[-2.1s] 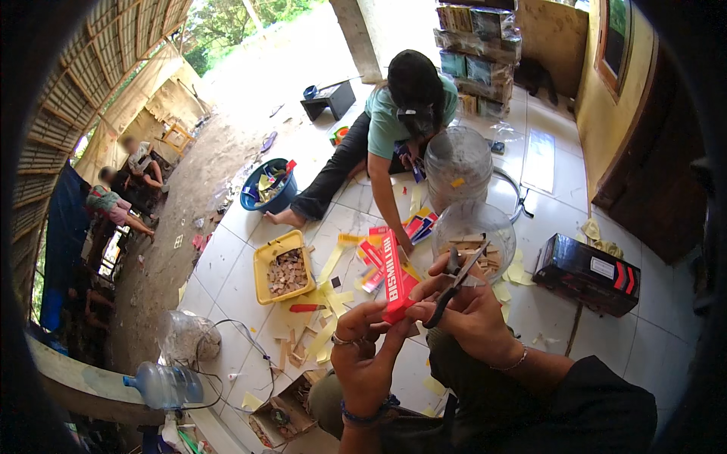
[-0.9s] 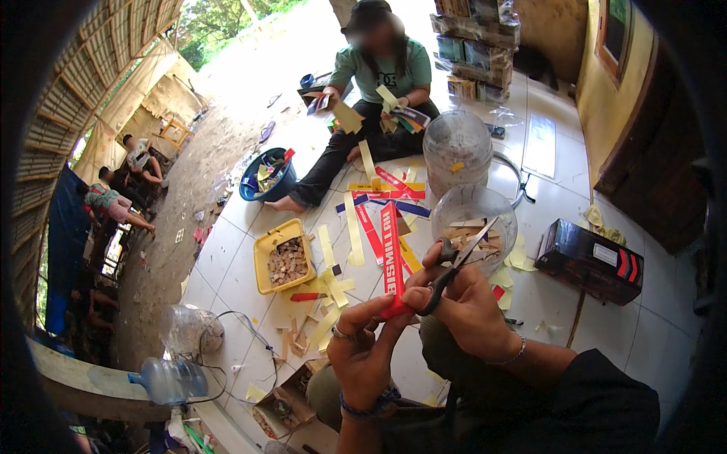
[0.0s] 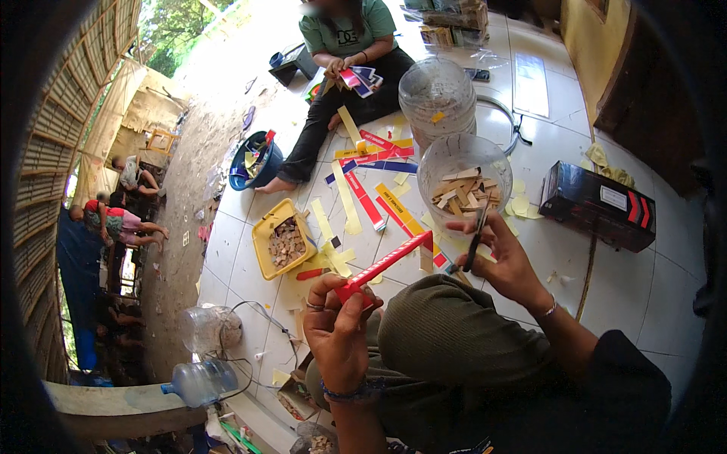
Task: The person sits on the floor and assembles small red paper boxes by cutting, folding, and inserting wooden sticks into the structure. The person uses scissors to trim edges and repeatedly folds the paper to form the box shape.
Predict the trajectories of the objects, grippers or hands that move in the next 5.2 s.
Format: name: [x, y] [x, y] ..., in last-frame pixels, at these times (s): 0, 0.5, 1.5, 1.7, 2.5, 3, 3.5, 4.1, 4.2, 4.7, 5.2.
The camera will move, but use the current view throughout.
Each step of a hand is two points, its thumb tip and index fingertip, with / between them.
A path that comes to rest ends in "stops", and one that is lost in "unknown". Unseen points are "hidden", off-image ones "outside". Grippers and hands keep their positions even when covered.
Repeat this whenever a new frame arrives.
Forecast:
red BISMILLAH paper-covered wooden frame: [386, 262] [403, 259] [402, 267] [407, 281] [358, 271] [394, 263] [416, 236] [442, 248] [445, 248] stops
black-handled scissors: [475, 241] [452, 236] [510, 260] [514, 319] [517, 321] [517, 321] [517, 321] hidden hidden hidden hidden
red utility knife: hidden hidden [519, 333] [519, 333] [509, 330] [505, 319] [496, 294] [400, 275] [401, 274] [405, 271] [402, 268]
left hand: [351, 297]/[336, 277] [345, 287]/[333, 261] [344, 275]/[336, 262] [351, 277]/[340, 261] [333, 266]/[332, 250] [357, 251]/[352, 235] [364, 244]/[358, 230] [376, 254]/[369, 238] stops
right hand: [458, 262]/[465, 224] [433, 267]/[443, 229] [509, 270]/[515, 265] [521, 325]/[527, 319] [514, 343]/[524, 338] [519, 350]/[522, 345] [503, 304]/[508, 295] [419, 282]/[414, 261] [419, 282]/[413, 252] [419, 284]/[414, 254] [413, 278]/[405, 246]

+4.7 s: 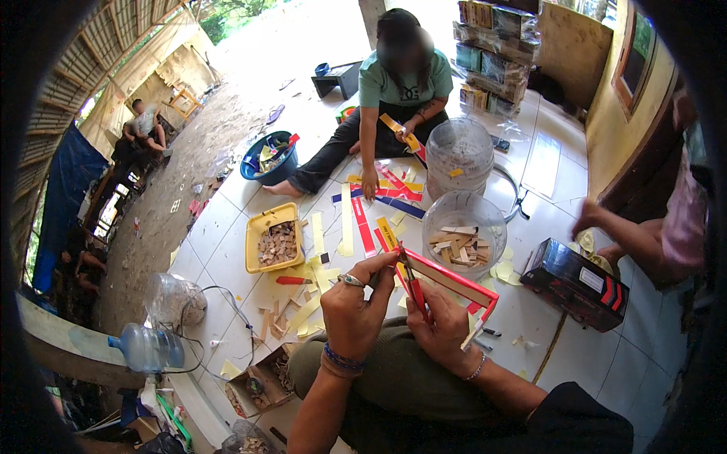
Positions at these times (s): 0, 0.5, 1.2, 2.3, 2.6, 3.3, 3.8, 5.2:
red BISMILLAH paper-covered wooden frame: [450, 278] [449, 279] [445, 284] [446, 308] [440, 314] [441, 309] [444, 308] [435, 327]
red utility knife: [415, 288] [414, 284] [414, 284] [475, 260] [450, 267] [434, 270] [439, 270] [442, 277]
left hand: [391, 269]/[389, 255] [392, 271]/[390, 255] [386, 270]/[384, 254] [405, 284]/[400, 269] [393, 282]/[390, 268] [392, 284]/[389, 274] [396, 283]/[393, 268] [390, 295]/[406, 277]
right hand: [411, 308]/[415, 281] [408, 301]/[410, 271] [409, 305]/[410, 278] [457, 290]/[443, 288] [443, 297]/[430, 293] [438, 288]/[423, 291] [440, 287]/[422, 285] [433, 302]/[415, 296]

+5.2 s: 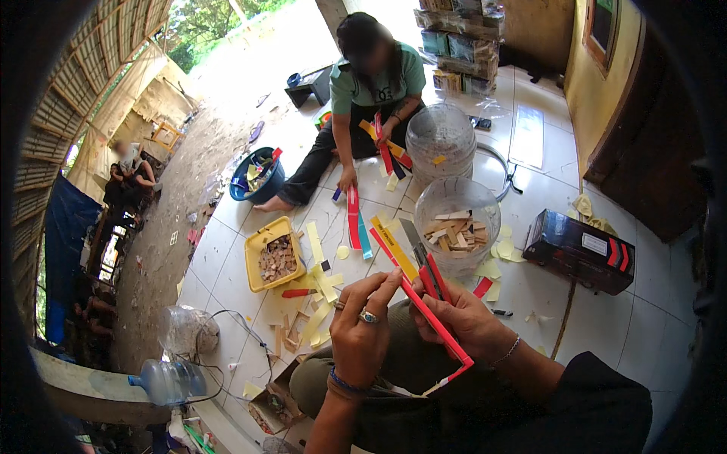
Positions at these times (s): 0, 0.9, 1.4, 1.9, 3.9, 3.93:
red BISMILLAH paper-covered wooden frame: [435, 320] [387, 311] [320, 310] [326, 318] [336, 343] [337, 339]
red utility knife: [428, 270] [439, 269] [427, 253] [418, 259] stops
left hand: [385, 295]/[397, 274] [374, 284]/[376, 269] [366, 293]/[378, 278] [378, 303]/[387, 287] [371, 302]/[370, 288] [368, 301]/[370, 287]
right hand: [428, 295]/[410, 292] [435, 275]/[414, 271] [415, 261]/[403, 257] [399, 290]/[393, 272] [392, 297]/[384, 283] [394, 293]/[386, 278]

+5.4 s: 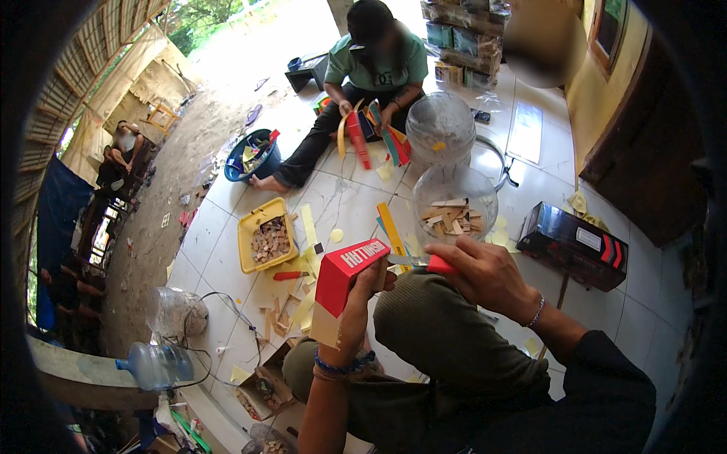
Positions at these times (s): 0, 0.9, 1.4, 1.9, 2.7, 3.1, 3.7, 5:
red BISMILLAH paper-covered wooden frame: [352, 262] [317, 248] [303, 222] [304, 249] [291, 250] [321, 237] [425, 314] [442, 313]
black-handled scissors: hidden hidden [494, 340] [494, 340] [494, 340] [494, 340] [494, 340] [455, 312]
red utility knife: [429, 263] [412, 274] [502, 316] [506, 326] [512, 326] [507, 321] stops
left hand: [371, 260]/[378, 252] [353, 255]/[359, 245] [333, 253]/[341, 248] [349, 262]/[347, 250] [336, 266]/[331, 254] [353, 261]/[351, 251] [371, 286]/[357, 266] [414, 307]/[422, 304]
right hand: [443, 272]/[435, 247] [429, 278]/[422, 256] [498, 321]/[503, 316] [504, 336]/[513, 329] [497, 348]/[500, 341] [490, 358]/[495, 350] [504, 349]/[506, 347] [472, 340]/[480, 308]

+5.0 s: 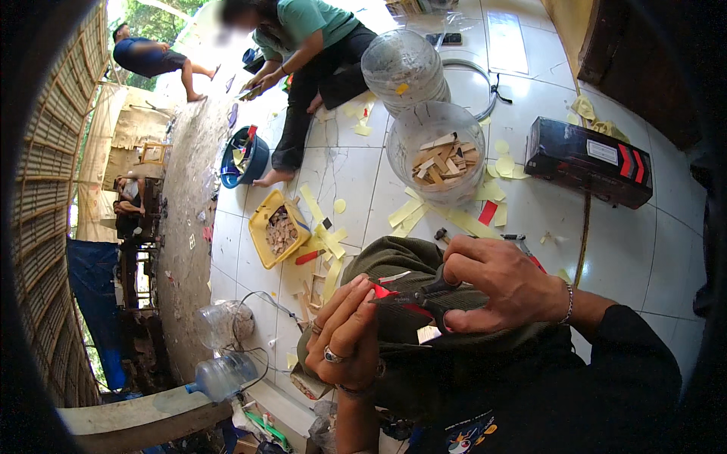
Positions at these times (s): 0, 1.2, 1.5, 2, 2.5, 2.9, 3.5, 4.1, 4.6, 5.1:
red BISMILLAH paper-covered wooden frame: [400, 302] [375, 320] [377, 322] [358, 313] [366, 322] [369, 326] [367, 346] [350, 316] [357, 321] [359, 326]
black-handled scissors: [420, 295] [361, 292] [357, 297] [350, 300] [354, 338] [367, 340] [380, 341] [372, 319] [373, 324] [388, 297]
left hand: [372, 299]/[370, 300] [359, 328]/[340, 318] [353, 333]/[339, 325] [338, 329]/[316, 328] [337, 338]/[297, 325] [331, 355]/[306, 316] [311, 372]/[328, 294] [318, 352]/[312, 307] [320, 353]/[315, 304] [310, 354]/[310, 301]
right hand: [450, 319]/[456, 281] [385, 314]/[381, 298] [383, 317]/[378, 301] [385, 325]/[378, 282] [390, 343]/[373, 301] [393, 344]/[377, 301] [397, 353]/[383, 307] [408, 318]/[401, 285] [408, 323]/[406, 293] [407, 307]/[402, 281]

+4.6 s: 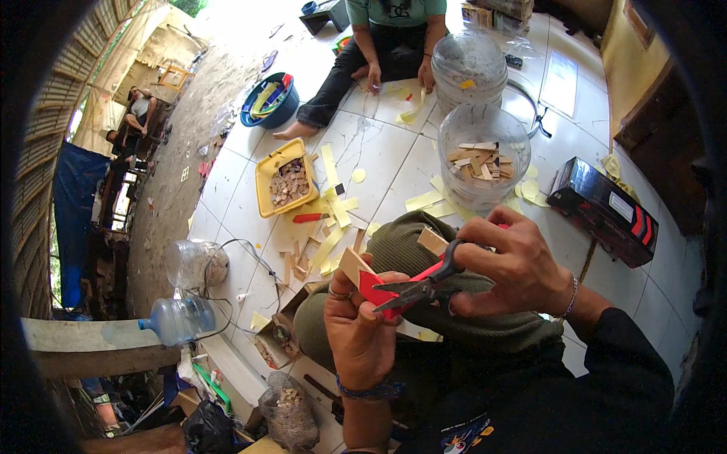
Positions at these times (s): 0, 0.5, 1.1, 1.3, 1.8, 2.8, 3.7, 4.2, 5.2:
red BISMILLAH paper-covered wooden frame: [411, 280] [413, 286] [400, 241] [384, 242] [366, 221] [330, 206] [272, 255] [291, 287] [254, 249]
black-handled scissors: [425, 288] [450, 262] [496, 202] [492, 256] [509, 304] [509, 304] hidden hidden hidden
small red paper piece: [503, 226] [503, 226] [503, 226] [503, 226] [503, 226] [496, 201] [323, 252] [320, 266] [316, 251]
left hand: [363, 309]/[355, 253] [352, 308]/[352, 247] [354, 272]/[337, 235] [322, 269]/[315, 239] [310, 268]/[309, 239] [300, 198]/[311, 200] [298, 252]/[283, 252] [315, 267]/[298, 263] [311, 247]/[292, 249]
right hand: [453, 298]/[464, 264] [455, 281]/[463, 251] [477, 228]/[488, 212] [494, 270]/[501, 264] [505, 302]/[509, 298] [506, 206]/[505, 203] [302, 229]/[307, 239] [331, 256]/[325, 248] [346, 240]/[332, 227]

